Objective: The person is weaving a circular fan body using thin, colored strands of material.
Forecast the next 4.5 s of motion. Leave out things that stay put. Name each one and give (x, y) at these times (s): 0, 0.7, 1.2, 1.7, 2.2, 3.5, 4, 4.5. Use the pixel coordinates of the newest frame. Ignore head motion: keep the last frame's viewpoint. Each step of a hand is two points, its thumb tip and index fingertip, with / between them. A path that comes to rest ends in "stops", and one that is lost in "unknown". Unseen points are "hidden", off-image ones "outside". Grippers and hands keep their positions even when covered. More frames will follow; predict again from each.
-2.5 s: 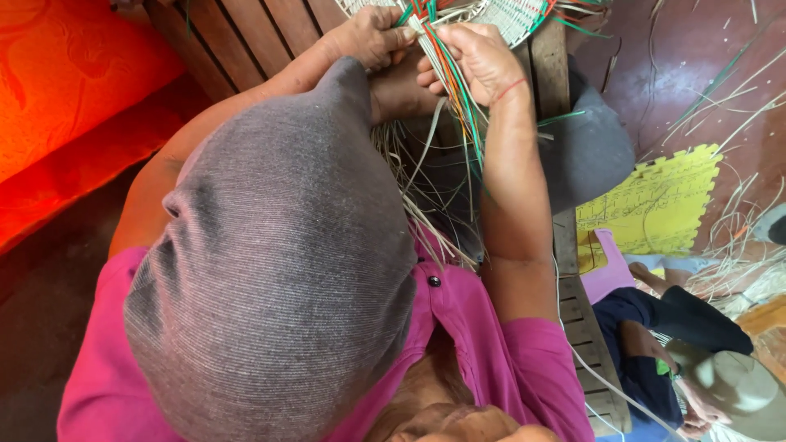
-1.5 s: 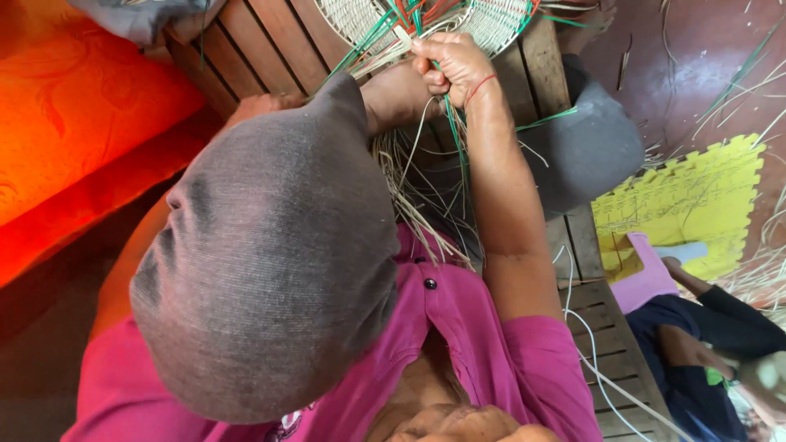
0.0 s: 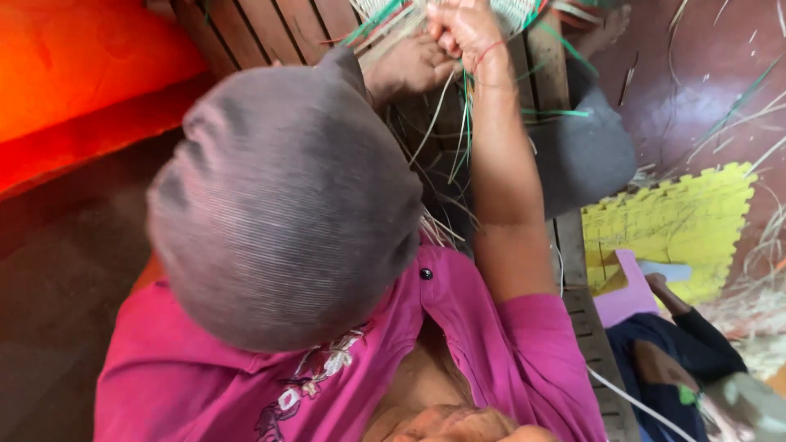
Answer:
round woven fan with colored strands: (445, 7) outside outside outside outside outside outside outside
left hand: (311, 56)/(305, 25) (245, 101)/(240, 67) (285, 92)/(291, 66) outside (431, 4)/outside (407, 4)/outside (315, 46)/(314, 44) unknown
right hand: (428, 9)/(434, 22) outside outside/(457, 7) outside/(451, 14) outside/(446, 11) outside/(443, 14) outside/(443, 11) outside/(444, 17)

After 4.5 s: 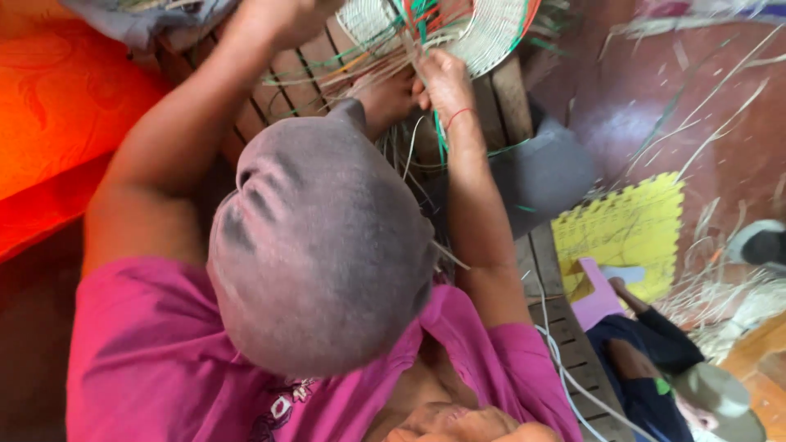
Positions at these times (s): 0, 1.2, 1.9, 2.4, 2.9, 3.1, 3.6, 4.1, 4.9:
round woven fan with colored strands: (435, 20) outside outside (431, 5) (431, 20) (431, 23) (430, 26) (435, 29) (437, 35)

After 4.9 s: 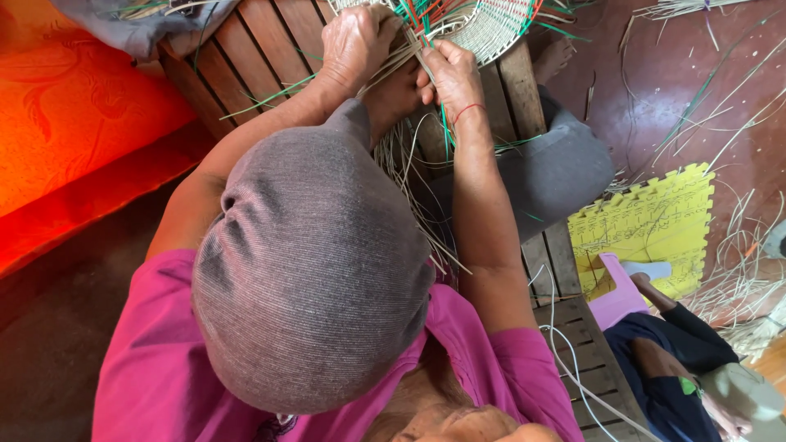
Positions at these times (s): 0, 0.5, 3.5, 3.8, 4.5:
left hand: (397, 17)/(385, 33) (398, 26)/(386, 34) (377, 65)/(362, 73) (395, 12)/(379, 28) (398, 23)/(391, 27)
right hand: (424, 51)/(424, 66) (423, 53)/(424, 66) (426, 50)/(419, 56) stops

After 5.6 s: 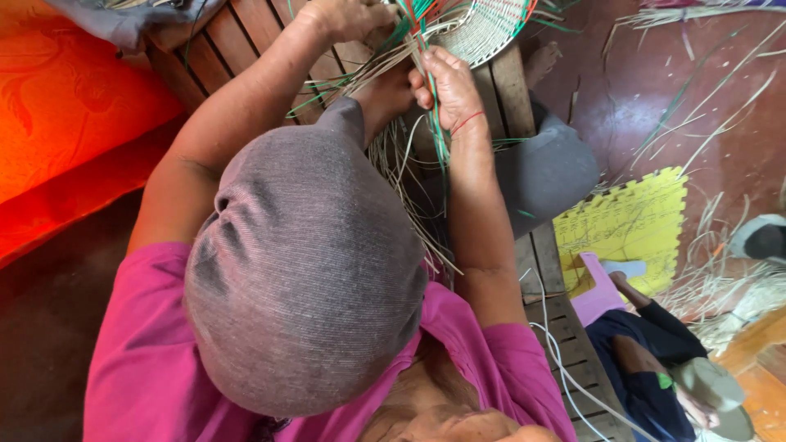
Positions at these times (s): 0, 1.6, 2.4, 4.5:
round woven fan with colored strands: (440, 17) (450, 39) (444, 27) (444, 32)
right hand: (421, 53)/(423, 59) (432, 51)/(431, 59) (423, 57)/(420, 71) (437, 65)/(433, 79)

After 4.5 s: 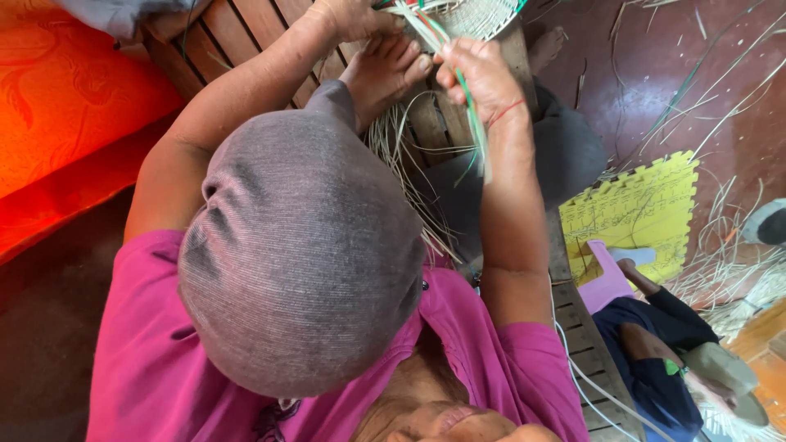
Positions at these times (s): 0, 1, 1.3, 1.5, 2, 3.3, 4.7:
round woven fan with colored strands: (448, 12) (440, 8) (446, 8) (435, 14) (440, 12) outside outside
left hand: (399, 24)/(382, 19) (399, 12)/(394, 19) (400, 17)/(403, 15) (397, 11)/(382, 27) (405, 28)/(396, 28) (421, 41)/(390, 34) (320, 86)/(315, 92)
right hand: (441, 46)/(437, 61) (418, 34)/(420, 45) (439, 66)/(443, 75) (413, 106)/(428, 110) (420, 115)/(427, 123) (424, 56)/(434, 62) (435, 23)/(437, 25)

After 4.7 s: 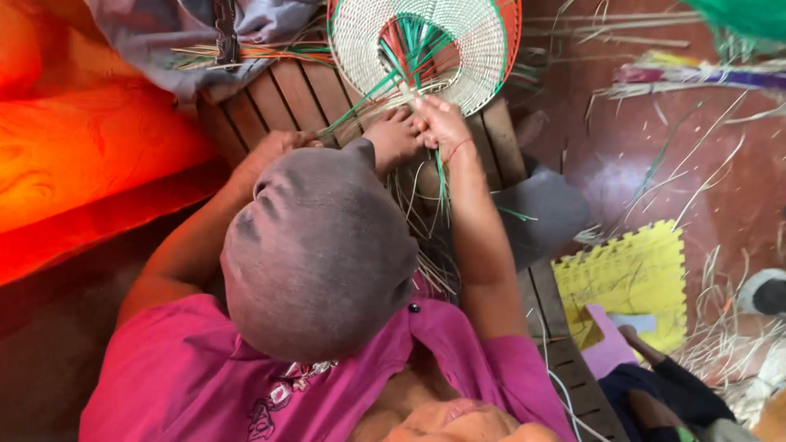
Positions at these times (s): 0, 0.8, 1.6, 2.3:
round woven fan with colored strands: (424, 39) (403, 20) (409, 46) (412, 63)
left hand: (320, 151)/(315, 156) (368, 53)/(357, 49) (394, 83)/(378, 95) (393, 101)/(382, 97)
right hand: (415, 100)/(417, 102) (402, 98)/(406, 105) (401, 100)/(402, 107) (403, 102)/(402, 115)

